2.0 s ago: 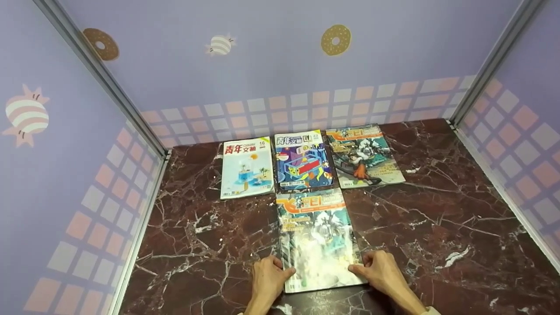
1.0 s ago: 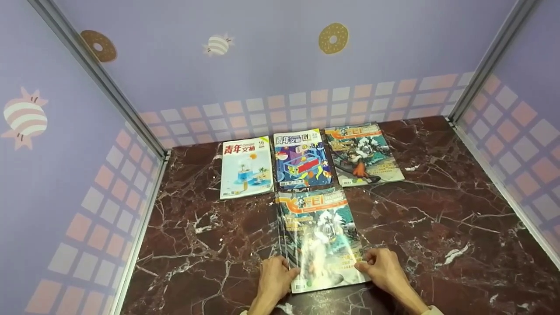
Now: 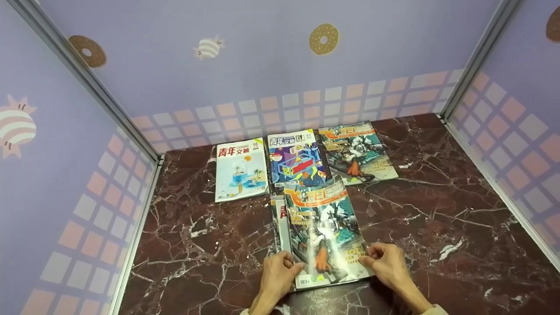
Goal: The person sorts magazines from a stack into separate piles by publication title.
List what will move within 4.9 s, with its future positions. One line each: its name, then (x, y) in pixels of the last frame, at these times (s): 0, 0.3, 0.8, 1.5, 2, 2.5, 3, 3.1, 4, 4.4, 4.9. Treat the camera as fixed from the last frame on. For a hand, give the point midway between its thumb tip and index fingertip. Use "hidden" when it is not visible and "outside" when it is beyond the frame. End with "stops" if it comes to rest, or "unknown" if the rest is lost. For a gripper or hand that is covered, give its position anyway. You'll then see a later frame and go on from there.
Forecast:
teal and orange FEI magazine: (325, 228) (330, 222) (341, 202) (350, 179) (356, 165) (359, 154) (358, 148) (357, 148) (356, 151) stops
left hand: (297, 260) (301, 252) (310, 231) (320, 208) (326, 190) (331, 177) (335, 169) stops
right hand: (360, 255) (365, 248) (374, 229) (381, 204) (386, 187) (390, 170) (390, 160) (391, 159) (386, 162) stops

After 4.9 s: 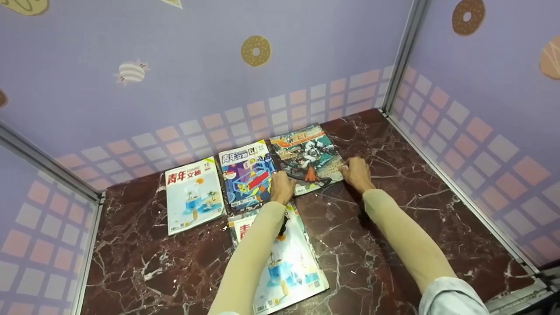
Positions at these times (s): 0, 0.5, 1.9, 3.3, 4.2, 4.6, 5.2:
white magazine with red title: (280, 258) (280, 258) (280, 258) (277, 255) (277, 257) (283, 259) (294, 259)
left hand: (289, 179) (284, 179) (244, 257) (254, 293) (260, 295) (267, 296) (277, 297)
right hand: (339, 164) (341, 167) (323, 217) (307, 265) (311, 265) (315, 267) (324, 266)

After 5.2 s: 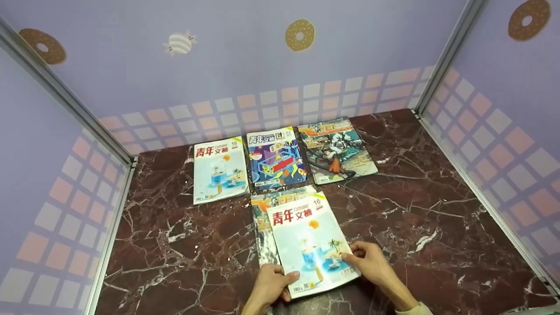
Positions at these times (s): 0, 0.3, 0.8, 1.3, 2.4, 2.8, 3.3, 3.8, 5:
white magazine with red title: (312, 243) (315, 244) (314, 241) (303, 231) (266, 205) (249, 194) (231, 182) (222, 175) (219, 170)
left hand: (292, 275) (293, 274) (288, 269) (276, 263) (243, 237) (228, 224) (211, 211) (200, 201) (196, 190)
right hand: (340, 253) (341, 256) (337, 251) (330, 244) (297, 219) (279, 207) (259, 196) (246, 187) (243, 178)

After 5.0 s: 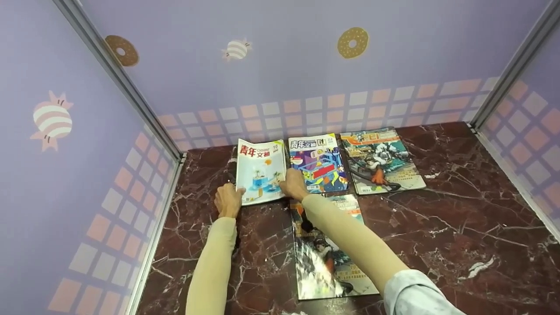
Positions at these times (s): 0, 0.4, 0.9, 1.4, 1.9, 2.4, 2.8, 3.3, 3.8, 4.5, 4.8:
left hand: (238, 189) (239, 188) (237, 185) (235, 184) (241, 178) (263, 195) (276, 220) (291, 248) (297, 263) (300, 270) (303, 275)
right hand: (282, 181) (282, 182) (279, 181) (279, 181) (287, 184) (307, 198) (327, 217) (350, 243) (362, 260) (369, 269) (368, 269)

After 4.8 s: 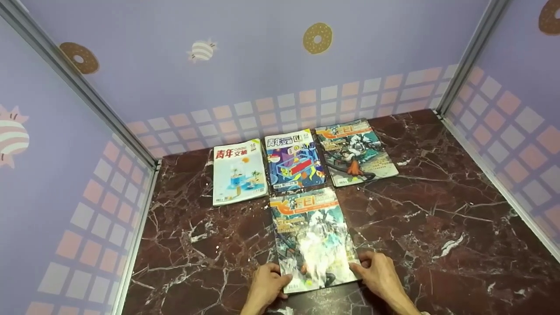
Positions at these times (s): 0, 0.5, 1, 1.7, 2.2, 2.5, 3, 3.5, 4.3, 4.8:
teal and orange FEI magazine: (313, 238) (314, 238) (316, 238) (325, 221) (337, 204) (344, 187) (351, 166) (354, 151) stops
left hand: (286, 271) (289, 275) (290, 278) (298, 263) (308, 240) (316, 223) (323, 199) (329, 182) (333, 173) (333, 175)
right hand: (349, 258) (351, 265) (353, 267) (363, 252) (374, 233) (380, 214) (385, 193) (389, 175) (387, 160) (385, 161)

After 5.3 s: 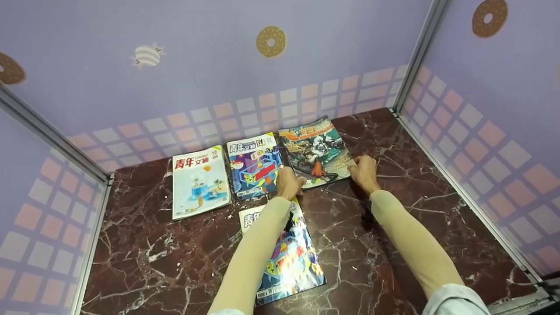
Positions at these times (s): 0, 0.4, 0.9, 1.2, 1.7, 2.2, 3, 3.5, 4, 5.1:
purple and blue illustrated magazine: (283, 248) (283, 248) (283, 248) (283, 248) (283, 248) (283, 248) (280, 247) (281, 246) (281, 245) (280, 236)
left hand: (299, 179) (298, 179) (292, 179) (279, 182) (258, 219) (244, 268) (253, 285) (257, 288) (261, 277) (255, 271)
right hand: (347, 163) (349, 166) (351, 167) (349, 174) (332, 218) (319, 255) (314, 270) (315, 270) (315, 268) (308, 266)

